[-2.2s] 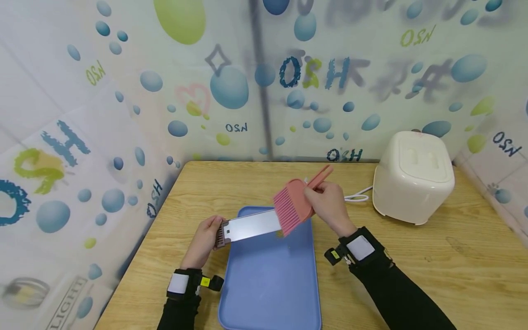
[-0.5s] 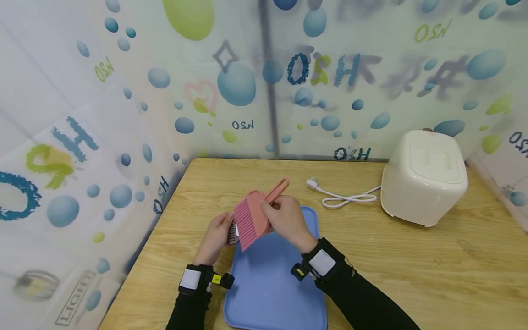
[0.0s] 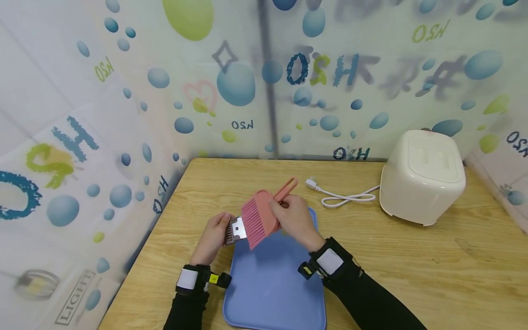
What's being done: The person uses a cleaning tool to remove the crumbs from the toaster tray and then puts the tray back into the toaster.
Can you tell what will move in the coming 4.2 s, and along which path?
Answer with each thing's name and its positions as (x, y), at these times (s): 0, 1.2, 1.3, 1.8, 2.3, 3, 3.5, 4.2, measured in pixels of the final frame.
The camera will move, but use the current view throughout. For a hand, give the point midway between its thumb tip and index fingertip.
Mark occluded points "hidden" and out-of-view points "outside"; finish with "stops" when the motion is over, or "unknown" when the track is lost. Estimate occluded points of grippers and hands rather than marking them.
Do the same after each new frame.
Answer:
pink hand brush: (263, 214) (295, 209) (297, 208) (305, 206) (302, 195) (258, 214) (261, 216) (280, 211)
metal toaster crumb tray: (240, 228) (255, 226) (255, 226) (254, 226) (254, 226) (237, 230) (236, 230) (251, 226)
right hand: (275, 204) (309, 196) (312, 196) (321, 193) (320, 183) (271, 202) (272, 205) (294, 200)

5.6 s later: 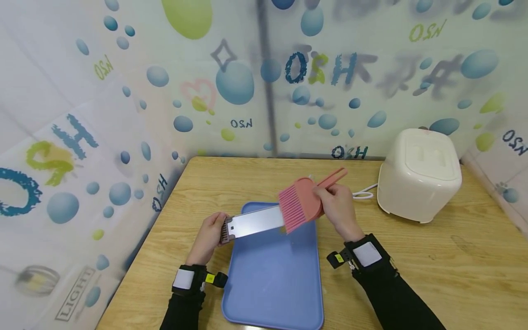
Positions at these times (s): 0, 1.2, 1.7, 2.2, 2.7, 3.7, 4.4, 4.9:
pink hand brush: (304, 201) (258, 212) (258, 214) (269, 212) (279, 209) (296, 205) (302, 200) (292, 195)
metal toaster crumb tray: (253, 223) (237, 229) (235, 229) (243, 226) (251, 224) stops
right hand: (320, 189) (274, 196) (272, 199) (284, 197) (296, 194) (313, 188) (319, 185) (309, 180)

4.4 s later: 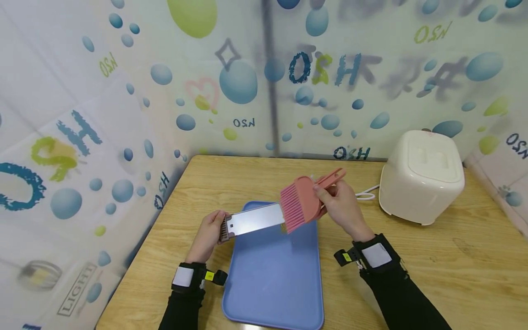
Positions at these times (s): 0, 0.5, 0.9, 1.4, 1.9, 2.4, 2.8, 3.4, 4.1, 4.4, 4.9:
pink hand brush: (304, 200) (294, 195) (270, 201) (256, 211) (259, 213) (264, 213) (272, 211) (285, 208) (298, 204) (303, 202) (306, 199)
metal toaster crumb tray: (252, 221) (254, 221) (245, 225) (234, 231) (235, 230) (240, 228) (246, 226) (254, 224) stops
right hand: (321, 185) (312, 180) (286, 187) (269, 196) (272, 199) (279, 199) (287, 197) (302, 194) (317, 189) (321, 187) (326, 183)

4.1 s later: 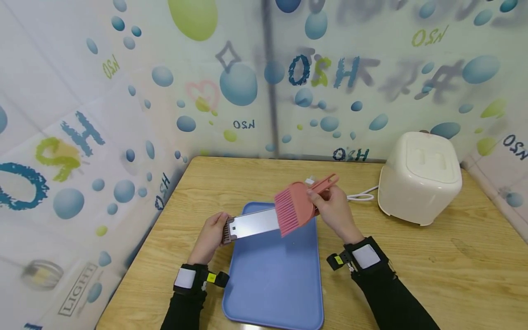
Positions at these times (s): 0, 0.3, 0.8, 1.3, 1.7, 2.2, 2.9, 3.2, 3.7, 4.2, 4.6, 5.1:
pink hand brush: (298, 204) (303, 203) (306, 200) (292, 193) (264, 207) (255, 215) (263, 215) (268, 215) (277, 212) (289, 208) (297, 206) (302, 204)
metal toaster crumb tray: (254, 224) (254, 223) (254, 223) (255, 223) (241, 228) (234, 231) (239, 229) (244, 228) (251, 226) stops
right hand: (316, 189) (321, 188) (325, 183) (308, 180) (276, 193) (265, 201) (276, 201) (281, 200) (291, 198) (304, 195) (311, 193) (318, 190)

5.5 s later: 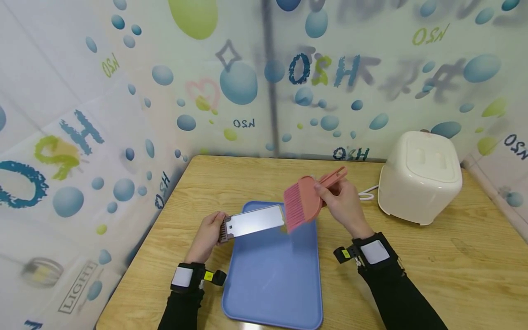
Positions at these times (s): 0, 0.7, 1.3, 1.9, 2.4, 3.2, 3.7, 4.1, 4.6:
pink hand brush: (307, 199) (278, 197) (258, 213) (263, 214) (269, 213) (283, 209) (292, 207) (299, 205) (306, 203)
metal toaster crumb tray: (252, 222) (252, 224) (237, 231) (241, 229) (244, 228) (255, 225) stops
right hand: (322, 185) (293, 185) (269, 200) (276, 201) (282, 199) (298, 195) (307, 192) (315, 190) (323, 187)

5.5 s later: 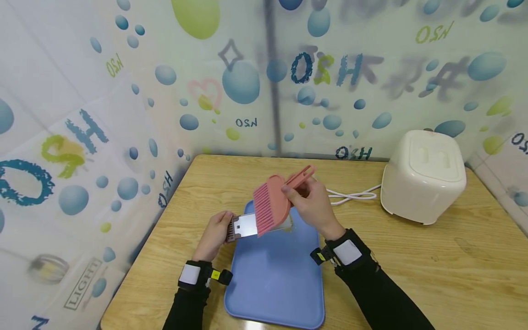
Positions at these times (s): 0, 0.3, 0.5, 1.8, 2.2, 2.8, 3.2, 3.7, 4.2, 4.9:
pink hand brush: (276, 200) (261, 208) (257, 212) (272, 214) (280, 211) (293, 206) (297, 205) (305, 203) (308, 198) (268, 200)
metal toaster crumb tray: (251, 225) (240, 226) (237, 229) (247, 227) (254, 225) (256, 224) (256, 224) (257, 222) (259, 221) (247, 224)
right hand: (291, 187) (275, 195) (269, 200) (286, 201) (294, 198) (307, 193) (312, 191) (318, 190) (323, 185) (280, 185)

